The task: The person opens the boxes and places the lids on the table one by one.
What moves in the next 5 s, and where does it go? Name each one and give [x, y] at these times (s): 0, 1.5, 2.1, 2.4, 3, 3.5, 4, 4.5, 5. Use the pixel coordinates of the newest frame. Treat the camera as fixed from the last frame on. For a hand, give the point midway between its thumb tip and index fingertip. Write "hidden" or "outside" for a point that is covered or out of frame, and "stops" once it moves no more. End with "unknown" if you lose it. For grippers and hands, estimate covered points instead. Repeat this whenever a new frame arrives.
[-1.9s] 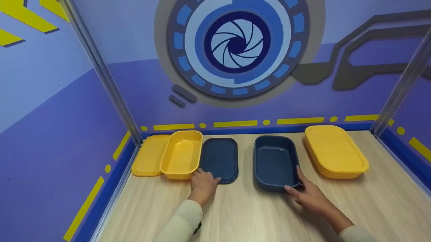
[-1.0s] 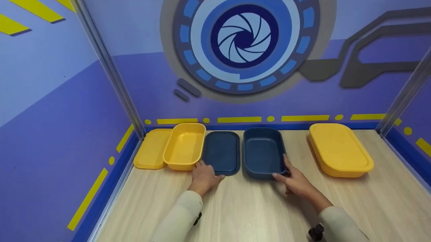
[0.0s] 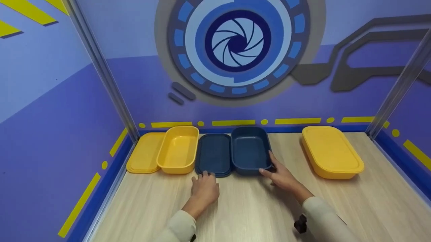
yellow box: [331, 161] [331, 161] [331, 160] [327, 163] [314, 170] [306, 174] [303, 175] stops
yellow lid: [333, 149] [333, 149] [332, 151] [329, 155] [316, 162] [308, 166] stops
left hand: [218, 182] [226, 182] [225, 185] [230, 185] [254, 190] [276, 193] [290, 195] [287, 193] [287, 191]
right hand: [266, 161] [326, 163] [323, 169] [319, 173] [305, 181] [296, 186] stops

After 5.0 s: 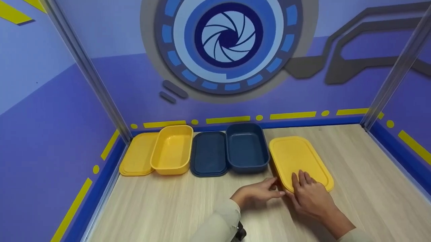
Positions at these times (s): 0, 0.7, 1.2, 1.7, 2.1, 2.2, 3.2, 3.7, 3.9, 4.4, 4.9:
left hand: [284, 188] [283, 183] [282, 184] [283, 184] [283, 185] [283, 185] [283, 185] [283, 185] [283, 182] [284, 181] [287, 179]

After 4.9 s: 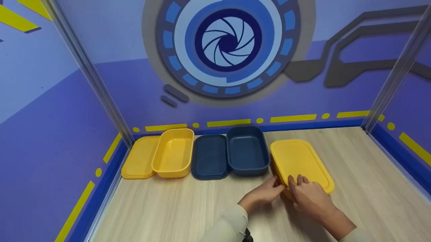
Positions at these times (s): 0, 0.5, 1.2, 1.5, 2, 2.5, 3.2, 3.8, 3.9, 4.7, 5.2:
yellow lid: [302, 165] [302, 165] [301, 165] [301, 164] [301, 162] [302, 160] [305, 151] [318, 150] [322, 152] [335, 155] [339, 160]
right hand: [292, 187] [293, 188] [289, 185] [289, 185] [292, 180] [296, 178] [318, 172] [335, 167] [337, 166] [360, 169] [362, 181]

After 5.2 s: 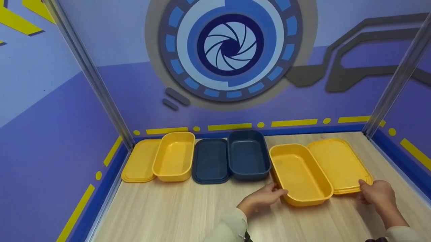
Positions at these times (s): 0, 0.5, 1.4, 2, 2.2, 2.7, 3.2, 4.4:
yellow lid: [340, 165] [337, 166] [327, 156] stops
right hand: [364, 187] [358, 189] [348, 179] [353, 179] [353, 180] [351, 180] [346, 184] [311, 199]

